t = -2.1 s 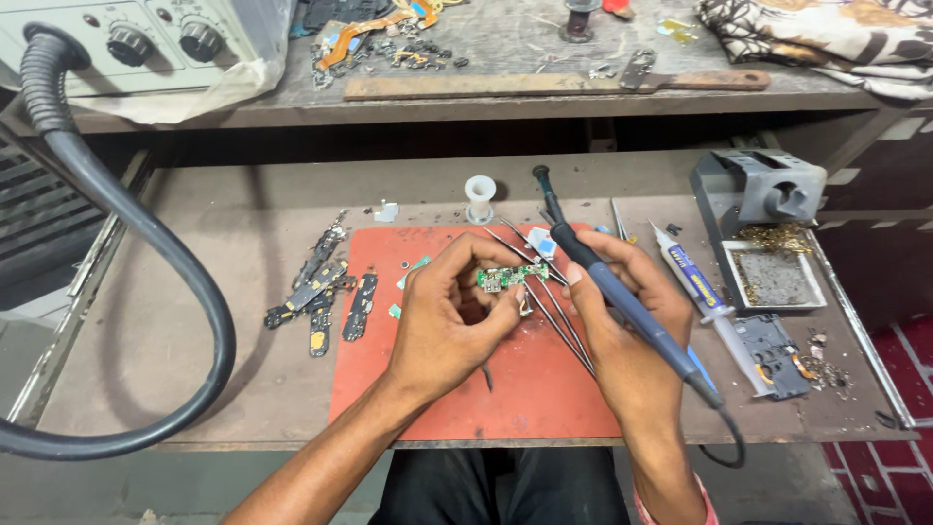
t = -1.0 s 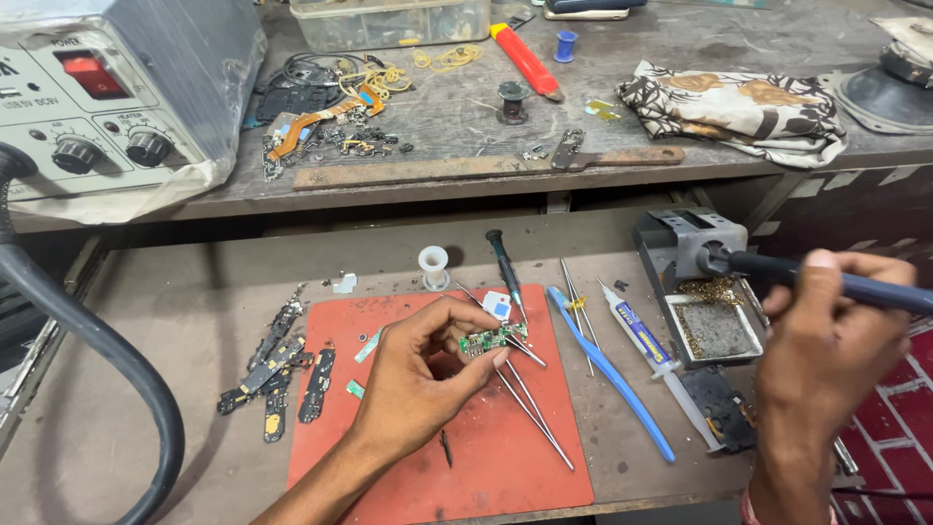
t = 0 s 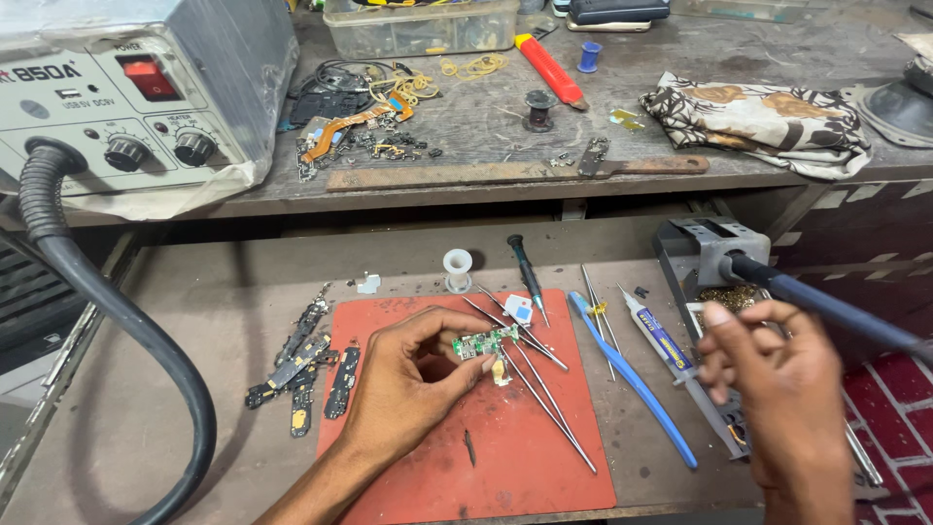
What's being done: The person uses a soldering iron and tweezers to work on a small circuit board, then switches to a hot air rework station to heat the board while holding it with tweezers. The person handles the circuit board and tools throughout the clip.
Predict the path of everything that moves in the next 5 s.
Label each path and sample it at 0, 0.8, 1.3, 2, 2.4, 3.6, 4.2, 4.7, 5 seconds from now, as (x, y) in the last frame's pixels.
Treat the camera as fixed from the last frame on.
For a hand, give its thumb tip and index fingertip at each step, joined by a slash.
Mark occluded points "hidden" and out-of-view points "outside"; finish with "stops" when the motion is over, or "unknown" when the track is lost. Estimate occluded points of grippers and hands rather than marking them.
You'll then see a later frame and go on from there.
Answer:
small green circuit board: (485, 343) (458, 339) (456, 322) (466, 298) (470, 281) (488, 226) (489, 201) (484, 195) (491, 189)
left hand: (486, 360)/(486, 330) (461, 358)/(469, 323) (458, 340)/(466, 305) (454, 322)/(464, 278) (454, 305)/(460, 261) (437, 233)/(443, 165) (426, 192)/(428, 156) (427, 187)/(420, 153) (430, 172)/(417, 142)
right hand: (715, 316)/(736, 316) (827, 289)/(731, 326) (530, 336)/(537, 288) (507, 316)/(496, 291) (512, 299)/(506, 277) (526, 247)/(524, 231) (524, 224)/(522, 213) (519, 214)/(519, 205) (525, 208)/(525, 200)

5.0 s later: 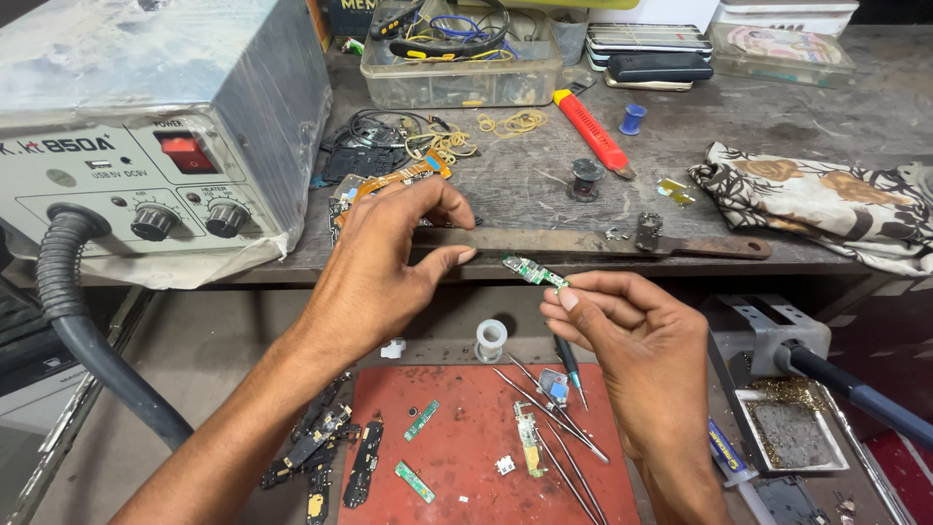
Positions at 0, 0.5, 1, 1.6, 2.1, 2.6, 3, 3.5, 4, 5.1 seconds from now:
tiny silver connector: (504, 465) (504, 465) (504, 465) (504, 465) (504, 465) (504, 465) (509, 429) (517, 375) (512, 295) (525, 273)
left hand: (472, 255)/(461, 225) (476, 262)/(460, 226) (474, 260)/(455, 222) (475, 266)/(450, 227) (480, 320)/(476, 305) (496, 455)/(523, 408) (497, 477)/(507, 458) (519, 398)/(531, 370) (508, 307)/(513, 281) (515, 288)/(521, 267)
right hand: (571, 295)/(569, 282) (552, 286)/(553, 277) (551, 287)/(552, 278) (535, 313)/(565, 280) (545, 348)/(567, 331) (621, 402)/(615, 373) (578, 423)/(574, 401) (552, 413)/(542, 382) (548, 406)/(540, 379) (537, 392)/(540, 361)

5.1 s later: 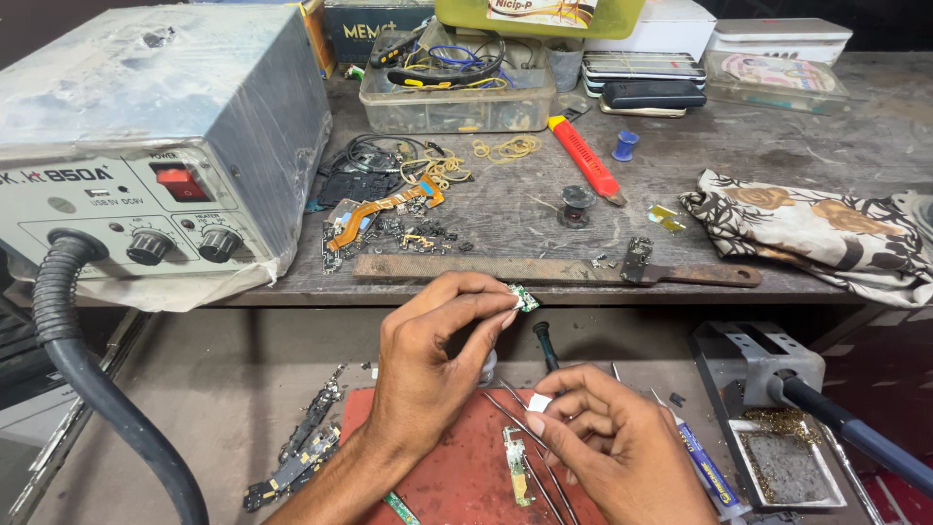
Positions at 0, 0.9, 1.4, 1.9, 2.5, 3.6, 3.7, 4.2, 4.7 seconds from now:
left hand: (507, 318)/(513, 298) (507, 325)/(519, 293) (511, 320)/(516, 279) (517, 319)/(521, 287) (515, 319)/(519, 284) (533, 314)/(524, 293) (531, 311)/(522, 298) (516, 319)/(507, 305) (507, 321)/(498, 298)
right hand: (530, 422)/(534, 389) (527, 427)/(528, 392) (526, 427)/(528, 392) (528, 427)/(530, 394) (525, 424)/(529, 392) (526, 432)/(536, 391) (528, 431)/(534, 389) (527, 438)/(532, 397) (528, 440)/(537, 395)

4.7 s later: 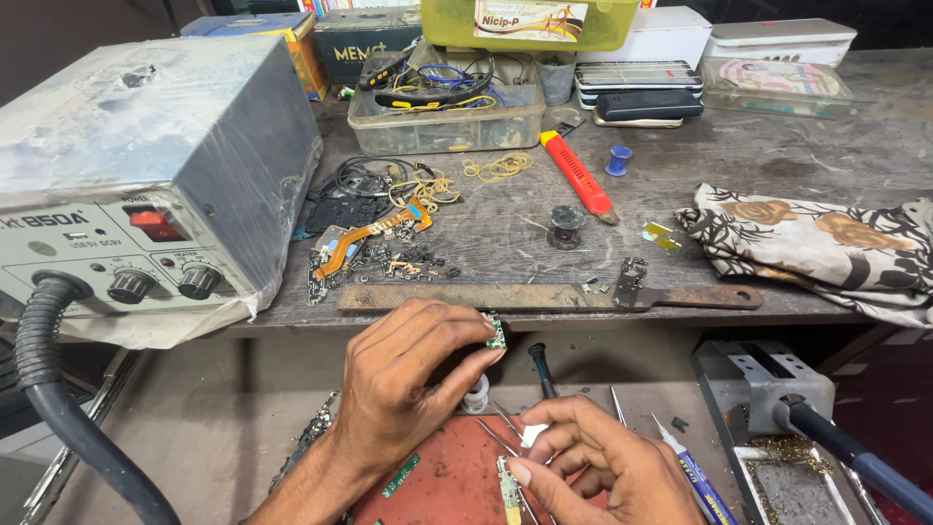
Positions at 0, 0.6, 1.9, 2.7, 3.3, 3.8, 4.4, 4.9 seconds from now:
small green circuit board: (496, 331) (491, 332) (477, 361) stops
left hand: (493, 356)/(481, 334) (494, 355)/(479, 317) (464, 446)/(460, 432) (67, 358)/(18, 323) (1, 368)/outside outside outside outside
right hand: (523, 475)/(533, 425) (524, 476)/(534, 423) outside/(581, 474) outside/(519, 508) outside/(118, 450) (40, 337)/outside (123, 238)/(101, 182) (119, 243)/(97, 190)

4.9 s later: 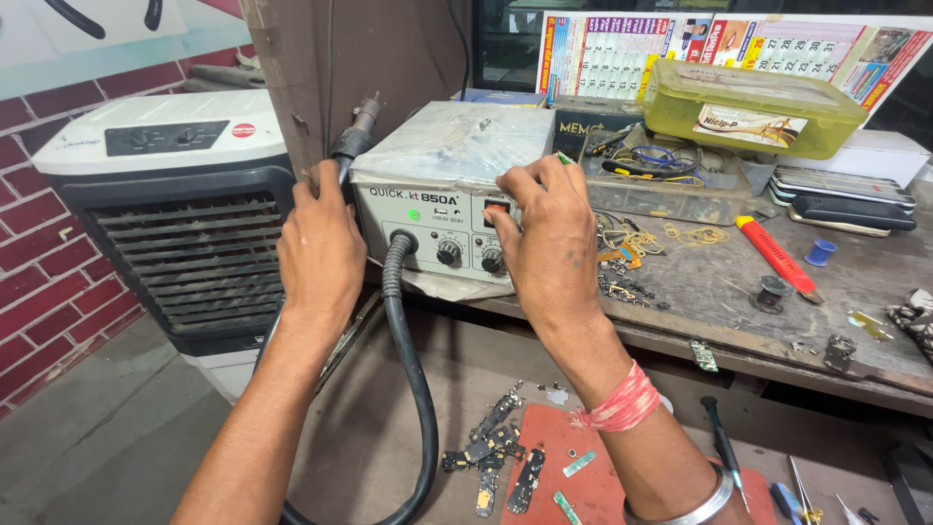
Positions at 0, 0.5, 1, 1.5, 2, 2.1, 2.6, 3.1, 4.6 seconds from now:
black hot air gun with hose: (344, 156) (343, 159) (343, 160) (363, 124) (461, 181) (477, 193) (506, 222) (509, 219) (601, 226)
left hand: (348, 209)/(329, 171) (347, 200)/(332, 178) (343, 193)/(327, 162) (357, 154)/(349, 99) (427, 218)/(438, 158) (440, 231)/(452, 169) (455, 263)/(480, 208) (494, 258)/(506, 252) (643, 211)/(657, 219)
right hand: (490, 217)/(502, 184) (495, 208)/(503, 181) (492, 208)/(503, 182) (493, 212)/(502, 182) (480, 233)/(519, 198) (515, 218)/(508, 210) (551, 206)/(511, 219) (584, 210)/(550, 213) (700, 245)/(622, 247)

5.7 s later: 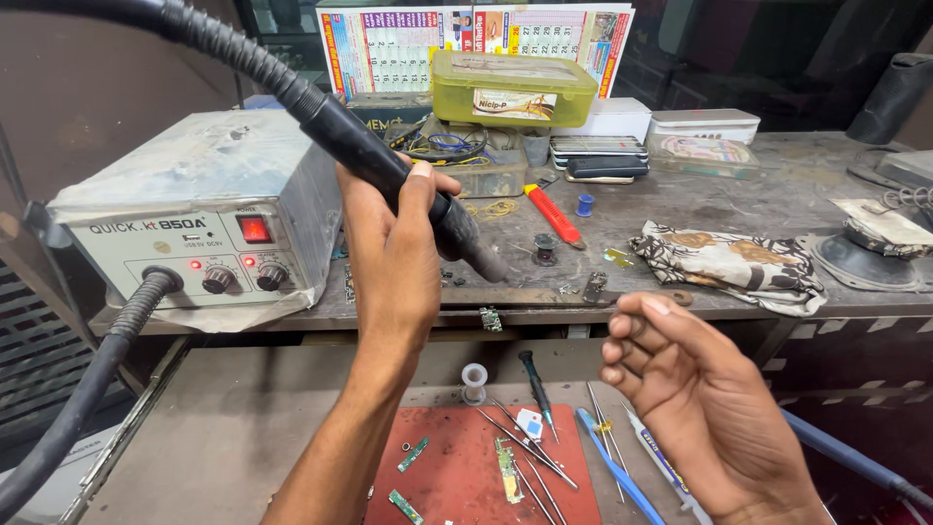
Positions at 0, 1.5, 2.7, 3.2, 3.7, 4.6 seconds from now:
black hot air gun with hose: (391, 175) (414, 173) (420, 162) (433, 162) stops
long steel tweezers: (541, 493) (541, 493) hidden (630, 465) (630, 434) (626, 314)
left hand: (419, 165)/(409, 153) (436, 169)/(426, 156) (449, 169)/(440, 147) (458, 171)/(445, 153) (465, 178)/(452, 158) (463, 175)/(452, 159)
right hand: (660, 303)/(621, 305) (582, 494)/(594, 483) unknown

